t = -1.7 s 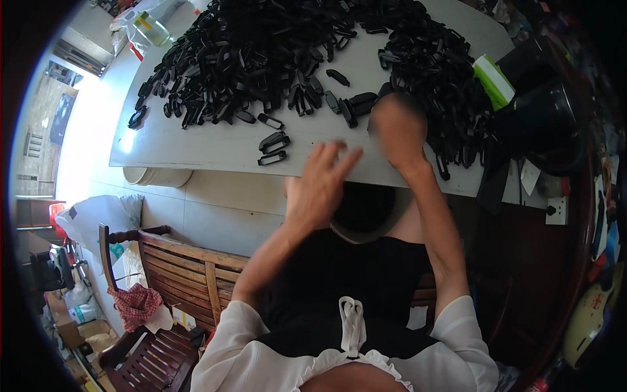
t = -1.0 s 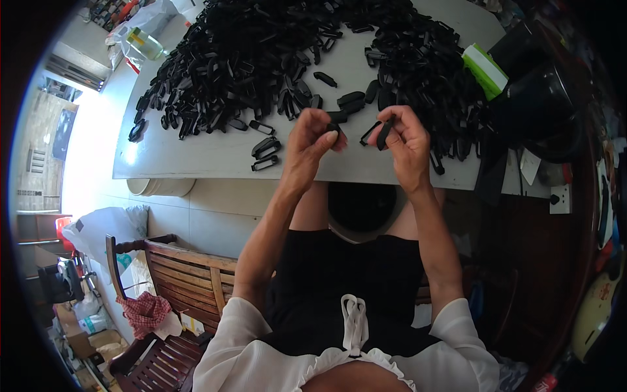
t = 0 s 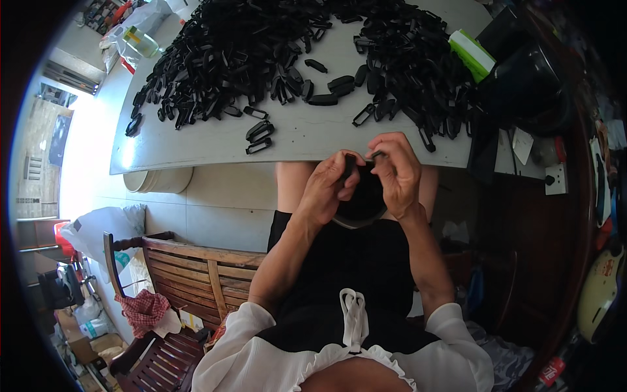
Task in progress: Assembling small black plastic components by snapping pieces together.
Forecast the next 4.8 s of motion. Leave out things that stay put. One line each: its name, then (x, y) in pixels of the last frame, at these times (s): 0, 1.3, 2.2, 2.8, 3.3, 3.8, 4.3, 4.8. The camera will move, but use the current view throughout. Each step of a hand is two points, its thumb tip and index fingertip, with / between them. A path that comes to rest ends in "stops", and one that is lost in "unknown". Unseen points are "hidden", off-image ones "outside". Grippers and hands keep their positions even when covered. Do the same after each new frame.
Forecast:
black plastic clip frame: (375, 157) (351, 173) hidden hidden hidden hidden hidden hidden
pair of black plastic clips: (342, 86) (342, 86) (342, 86) (350, 170) hidden hidden hidden hidden
forked black plastic clip body: (322, 100) (322, 100) (325, 82) (347, 92) stops
black plastic clip body: (308, 90) (308, 90) (308, 90) (308, 90) (308, 90) (307, 87) (321, 108) (322, 127)
black plastic clip: (361, 75) (361, 75) (361, 75) (361, 75) (359, 130) (355, 189) hidden hidden
left hand: (343, 154)/(359, 162) (340, 159)/(350, 161) (321, 95)/(317, 76) (348, 168)/(346, 159) (352, 180)/(358, 172) (309, 93)/(302, 88) (314, 104)/(325, 99) (314, 115)/(334, 123)
right hand: (372, 153)/(373, 149) (348, 192)/(354, 173) (361, 120)/(354, 108) (382, 113)/(377, 108) (366, 81)/(360, 81) (358, 192)/(357, 181) (369, 118)/(366, 116) (359, 113)/(362, 108)

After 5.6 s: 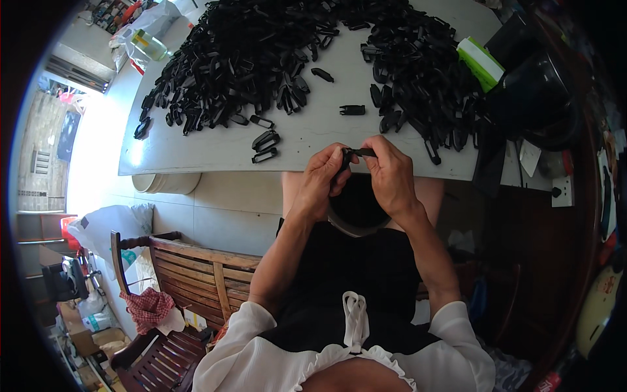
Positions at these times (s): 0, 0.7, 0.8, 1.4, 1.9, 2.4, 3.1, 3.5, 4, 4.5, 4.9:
black plastic clip frame: (363, 152) (357, 176) (364, 173) hidden hidden hidden hidden hidden hidden hidden hidden
black plastic clip body: hidden hidden hidden hidden (345, 93) (328, 115) (356, 145) (354, 151) (351, 159) (353, 161) (357, 172)
black plastic clip frame: hidden hidden hidden hidden hidden (361, 86) (385, 120) (372, 145) (372, 143) (360, 152) (363, 171)
left hand: (339, 145)/(354, 161) (342, 156)/(349, 166) (342, 154)/(355, 157) (358, 99)/(372, 85) (338, 101)/(338, 91) (321, 104)/(341, 111) (351, 130)/(367, 142) (367, 151)/(364, 151) (343, 141)/(356, 152) (346, 143)/(354, 158) (352, 158)/(356, 160)
right hand: (365, 152)/(366, 144) (355, 178)/(358, 167) (366, 178)/(361, 156) (365, 206)/(380, 203) (393, 118)/(388, 112) (361, 91)/(356, 85) (388, 116)/(373, 115) (370, 149)/(373, 140) (368, 147)/(371, 139) (363, 156)/(371, 157) (360, 183)/(361, 163)

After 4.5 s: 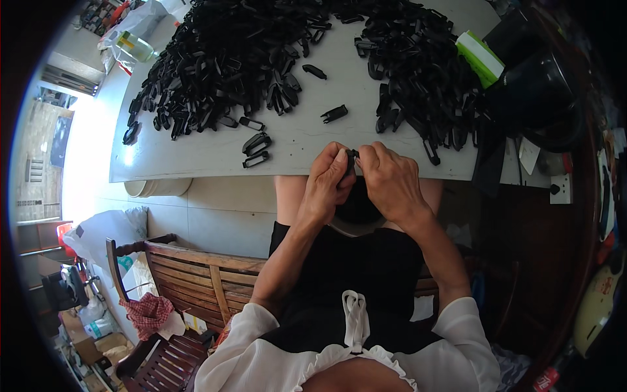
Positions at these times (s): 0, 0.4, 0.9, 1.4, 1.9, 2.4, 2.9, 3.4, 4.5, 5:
forked black plastic clip body: (334, 114) (334, 114) (334, 114) (334, 126) (341, 134) (342, 147) (359, 157) hidden hidden hidden
black plastic clip body: (350, 165) (354, 176) (364, 199) hidden hidden hidden hidden hidden hidden hidden
black plastic clip frame: (357, 155) (360, 176) (368, 201) hidden hidden hidden hidden hidden hidden hidden
black plastic clip frame: hidden hidden hidden hidden (369, 116) (353, 140) (363, 158) hidden hidden hidden
black plastic clip frame: hidden hidden hidden (374, 91) (361, 97) stops
left hand: (342, 146)/(351, 161) (348, 162)/(353, 163) (340, 148)/(338, 131) (338, 127)/(332, 122) (341, 122)/(351, 130) (334, 130)/(344, 151) (345, 148)/(365, 146) (308, 84)/(294, 77) (358, 199)/(350, 196) (317, 89)/(305, 82)
right hand: (359, 158)/(368, 159) (357, 188)/(358, 166) (364, 205)/(376, 200) (373, 104)/(389, 103) (367, 118)/(364, 112) (359, 144)/(366, 145) (356, 172)/(346, 149) (355, 220)/(372, 213) (357, 220)/(371, 210) (355, 90)/(363, 88)

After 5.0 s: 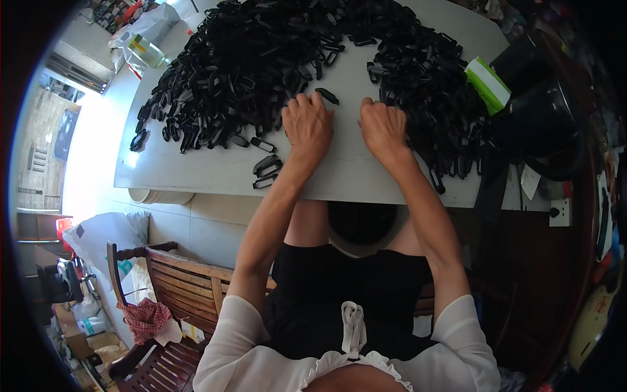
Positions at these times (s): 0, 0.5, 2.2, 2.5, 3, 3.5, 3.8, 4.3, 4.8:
black plastic clip frame: (372, 124) (373, 121) (356, 118) (356, 118) (356, 118) (356, 118) (354, 126) (349, 140) (350, 204)
black plastic clip body: hidden (314, 79) (355, 191) (355, 196) (388, 203) hidden hidden hidden hidden
black plastic clip frame: hidden hidden (371, 179) (363, 201) (392, 200) hidden hidden hidden hidden
black plastic clip body: hidden hidden hidden hidden hidden (336, 222) (336, 219) (327, 211) (339, 209)
left hand: (326, 112)/(315, 104) (315, 90)/(314, 70) (352, 178)/(359, 197) (352, 188)/(361, 200) (350, 197)/(351, 172) (335, 214)/(346, 204) (326, 201)/(350, 197) (327, 198)/(342, 202) (329, 190)/(346, 197)
right hand: (363, 115)/(372, 113) (383, 106)/(382, 113) (377, 182)/(381, 182) (367, 204)/(374, 200) (402, 197)/(381, 196) (366, 222)/(379, 217) (350, 119)/(359, 114) (364, 140)/(367, 133) (350, 200)/(359, 197)

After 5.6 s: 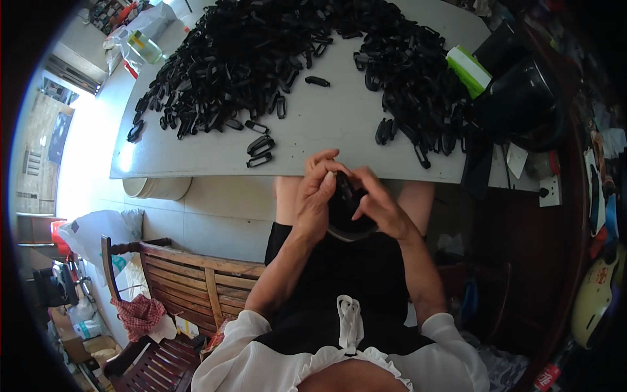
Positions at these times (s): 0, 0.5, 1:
left hand: (332, 174)/(344, 175) (325, 121)/(330, 112) (336, 30)/(336, 18)
right hand: (352, 203)/(341, 176) (359, 198)/(372, 196) (314, 97)/(318, 91)

